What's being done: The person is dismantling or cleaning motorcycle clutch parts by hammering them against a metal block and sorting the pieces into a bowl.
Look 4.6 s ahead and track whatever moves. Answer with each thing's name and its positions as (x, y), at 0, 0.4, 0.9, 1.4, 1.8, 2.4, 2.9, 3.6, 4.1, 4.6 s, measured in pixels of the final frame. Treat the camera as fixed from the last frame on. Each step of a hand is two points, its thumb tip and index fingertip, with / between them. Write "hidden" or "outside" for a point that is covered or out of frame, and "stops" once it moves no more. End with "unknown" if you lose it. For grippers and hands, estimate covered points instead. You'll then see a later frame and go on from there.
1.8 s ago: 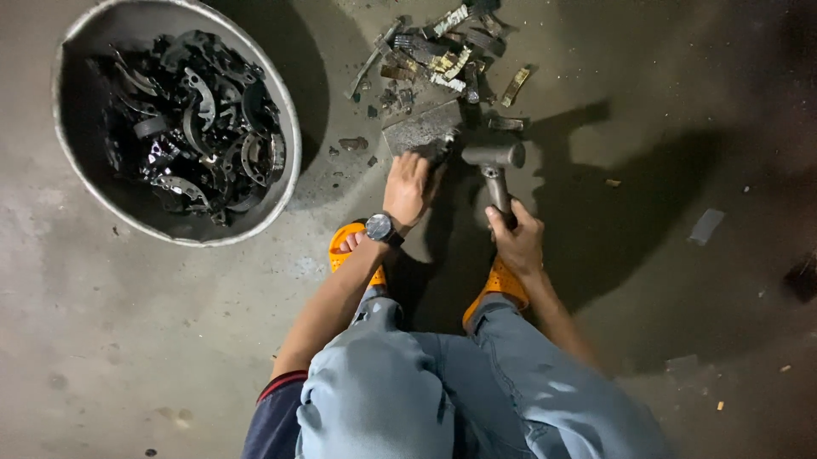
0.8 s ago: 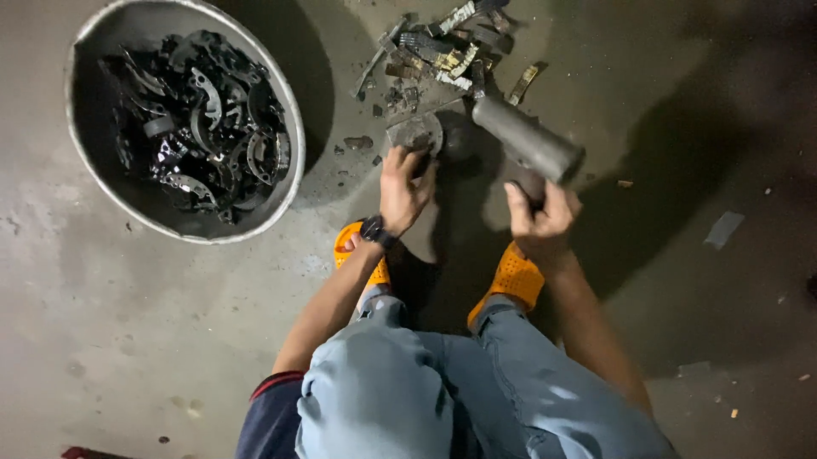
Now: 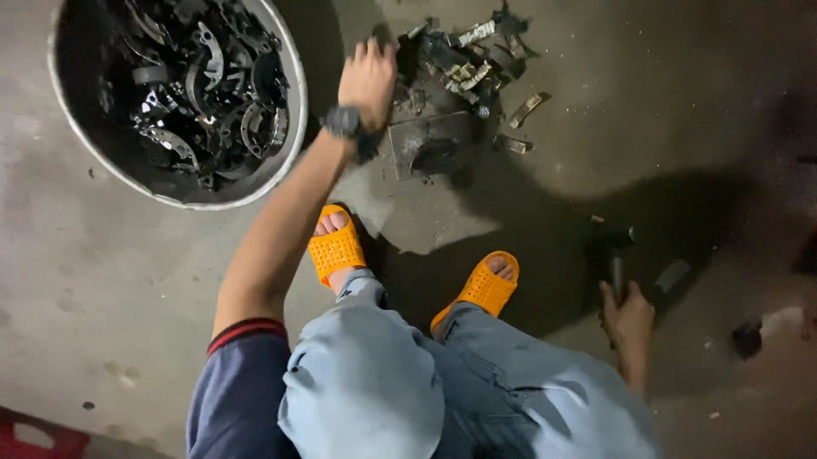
metal hammer: (617, 255) (604, 226) (603, 228) (611, 145) (529, 81) (494, 64) (485, 71) (471, 69) (449, 55) (394, 74)
steel chisel rod: (390, 41) (391, 35) (318, 63) (391, 111) (405, 115) (410, 126) (402, 122) stops
left hand: (375, 91)/(388, 48) (394, 37)/(393, 13) (346, 86)/(344, 79) (394, 141)/(402, 120) (405, 143)/(412, 123) (414, 145)/(421, 124) (402, 145)/(413, 123) (400, 145)/(408, 127) (405, 149)/(417, 121) (403, 148)/(416, 125)
right hand: (605, 286)/(618, 296) (592, 242)/(606, 250) (596, 243)/(607, 261) (601, 175)/(613, 166) (527, 104)/(532, 93) (494, 93)/(497, 62) (484, 97)/(491, 72) (470, 93)/(472, 67) (445, 80)/(449, 36) (409, 86)/(386, 58)

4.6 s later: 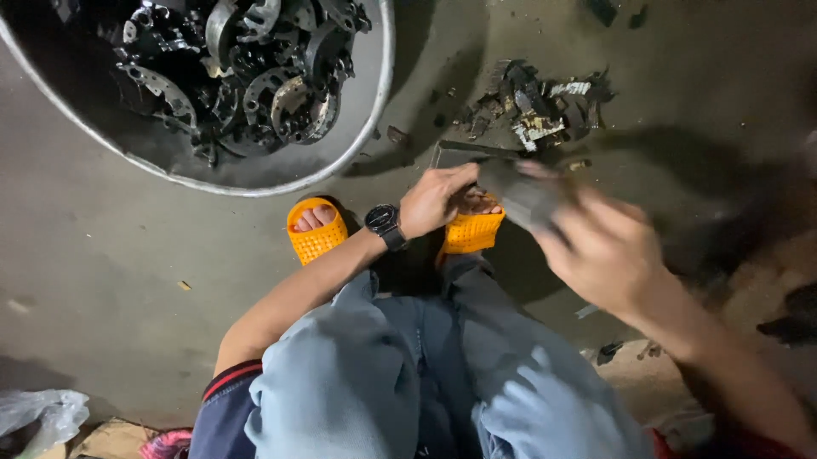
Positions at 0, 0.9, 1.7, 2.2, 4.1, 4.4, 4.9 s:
metal hammer: (526, 200) (615, 176) (639, 203) (538, 191) (565, 192) (523, 224) (631, 206)
steel chisel rod: (476, 179) (476, 171) (486, 188) (489, 182) (495, 197) (497, 185) (500, 168)
left hand: (454, 193)/(480, 183) (454, 188)/(482, 174) (473, 195)/(495, 182) (473, 179)/(487, 181) (493, 199)/(496, 195) (462, 194)/(493, 189) (470, 182)/(495, 178)
right hand: (534, 215)/(529, 186) (602, 194)/(596, 201) (591, 200)/(592, 199) (535, 215)/(557, 210) (551, 222)/(564, 179) (545, 245)/(543, 204) (608, 222)/(643, 183)

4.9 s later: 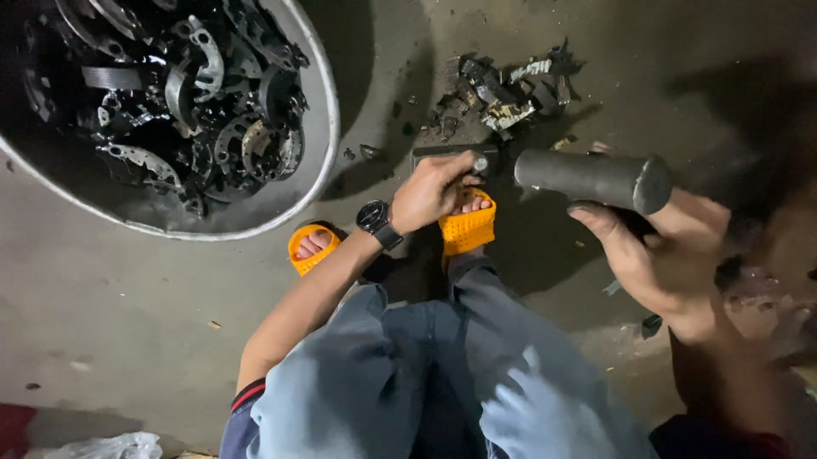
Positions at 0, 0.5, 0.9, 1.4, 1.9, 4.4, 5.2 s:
metal hammer: (595, 186) (606, 184) (571, 175) (567, 174) (646, 178) (562, 190) (564, 197)
steel chisel rod: (476, 166) (486, 170) (488, 167) (490, 184) (479, 166) (497, 184) (435, 180)
left hand: (450, 185)/(472, 177) (461, 182)/(485, 176) (476, 174)/(487, 176) (469, 187)/(488, 183) (466, 173)/(477, 177) (469, 191)/(499, 183) (449, 185)/(442, 189)
right hand: (577, 206)/(602, 162) (590, 204)/(616, 161) (570, 203)/(578, 150) (573, 195)/(580, 170) (611, 206)/(634, 159) (562, 219)/(570, 196) (557, 211)/(565, 215)

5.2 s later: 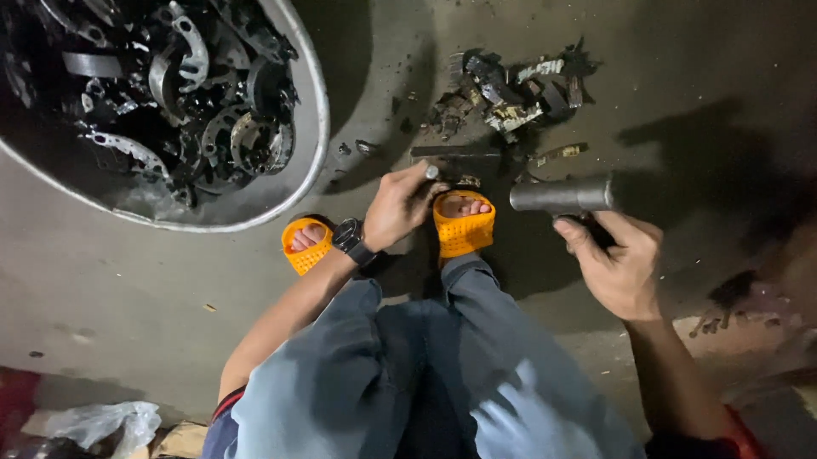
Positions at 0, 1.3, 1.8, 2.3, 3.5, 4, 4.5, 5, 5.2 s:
metal hammer: (568, 204) (494, 165) (481, 181) (515, 224) (521, 155) (472, 215) (517, 381) (542, 317) (562, 289)
steel chisel rod: (431, 176) (447, 171) (445, 160) (462, 200) (433, 151) (358, 55) stops
curved clutch shoe with tan face: (465, 180) (465, 180) (465, 180) (465, 180) (465, 180) (468, 165) (472, 149) (401, 215) (372, 232)
left hand: (446, 182)/(439, 186) (433, 193)/(451, 177) (439, 179)/(446, 174) (436, 197)/(454, 189) (414, 175)/(424, 150) (391, 181)/(393, 166) (455, 178)/(467, 173) (389, 241)/(416, 221) (352, 260)/(366, 251)
right hand: (559, 218)/(568, 222) (537, 216)/(522, 171) (486, 214)/(484, 189) (515, 245)/(518, 233) (504, 181)/(513, 162) (461, 224)/(469, 247) (503, 380)/(525, 390) (532, 312)/(540, 308) (552, 285)/(558, 287)

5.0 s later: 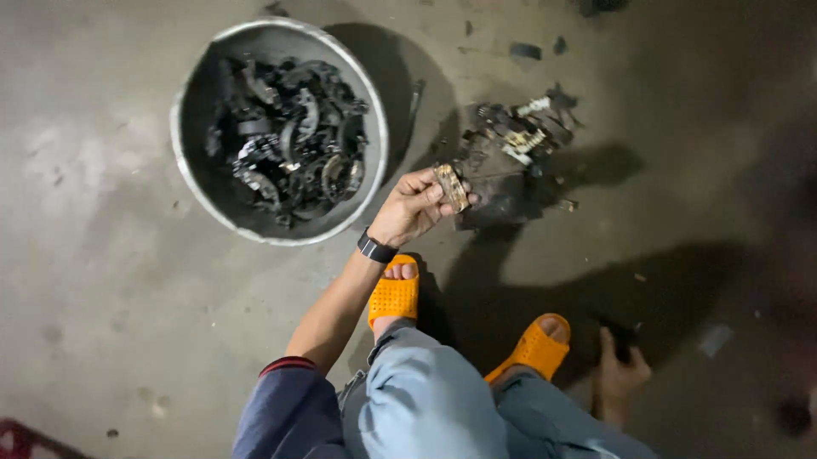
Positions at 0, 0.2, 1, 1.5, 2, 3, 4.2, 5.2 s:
metal hammer: (620, 337) (637, 317) (661, 331) (657, 309) (666, 316) (520, 206) (655, 217) (594, 223)
curved clutch shoe with tan face: (451, 189) (428, 204) hidden hidden hidden hidden hidden hidden
dark curved clutch shoe: hidden outside outside outside outside (474, 190) (479, 195) (483, 200)
left hand: (442, 190)/(461, 178) (415, 206)/(425, 203) (227, 168)/(196, 164) (493, 11)/outside (528, 13)/outside (482, 209)/(469, 205) (484, 213)/(467, 210) (482, 234)/(485, 226)
right hand: (606, 330)/(615, 330) (624, 312)/(634, 320) (643, 325)/(656, 334) (652, 326)/(647, 333) (657, 325)/(654, 337) (521, 246)/(535, 246) (585, 249)/(589, 253) (571, 264)/(575, 278)

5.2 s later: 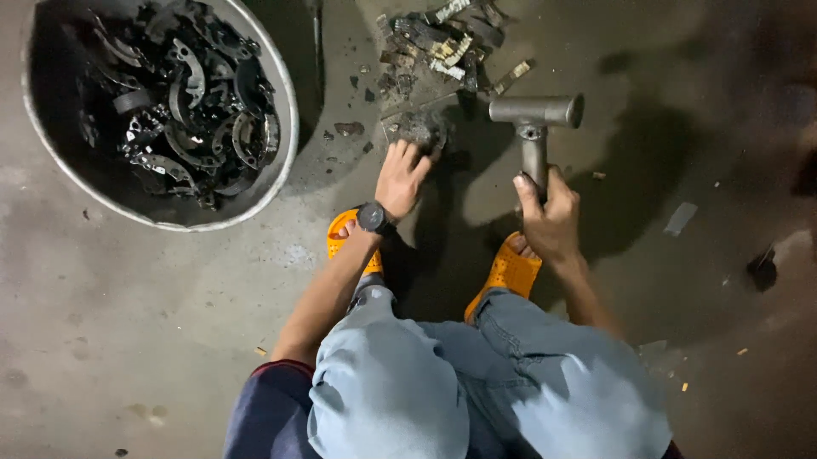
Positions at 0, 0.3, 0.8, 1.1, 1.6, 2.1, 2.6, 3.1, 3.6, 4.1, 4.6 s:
metal hammer: (535, 130) (499, 159) (453, 139) (549, 158) (619, 214) (608, 198) (616, 186) (617, 193) (581, 109) (497, 71) (477, 63)
steel chisel rod: (317, 48) (317, 48) (317, 48) (317, 48) (317, 48) (353, 27) (335, 112) (369, 105) (406, 115) (401, 112) (415, 122)
left hand: (428, 170)/(430, 162) (429, 174)/(414, 159) (432, 158)/(415, 159) (421, 161)/(430, 147) (354, 64)/(350, 42) (373, 60)/(370, 47) (344, 125)/(350, 117) (388, 110)/(379, 107) (404, 123)/(411, 112) (401, 122)/(406, 113) (414, 138)/(417, 120)
right hand: (519, 181)/(526, 195) (492, 199)/(500, 213) (462, 178)/(482, 175) (534, 200)/(545, 212) (610, 246)/(621, 247) (606, 222)/(612, 212) (608, 206)/(626, 228) (605, 206)/(619, 222) (569, 127)/(582, 125) (502, 88)/(509, 79) (473, 84)/(481, 49)

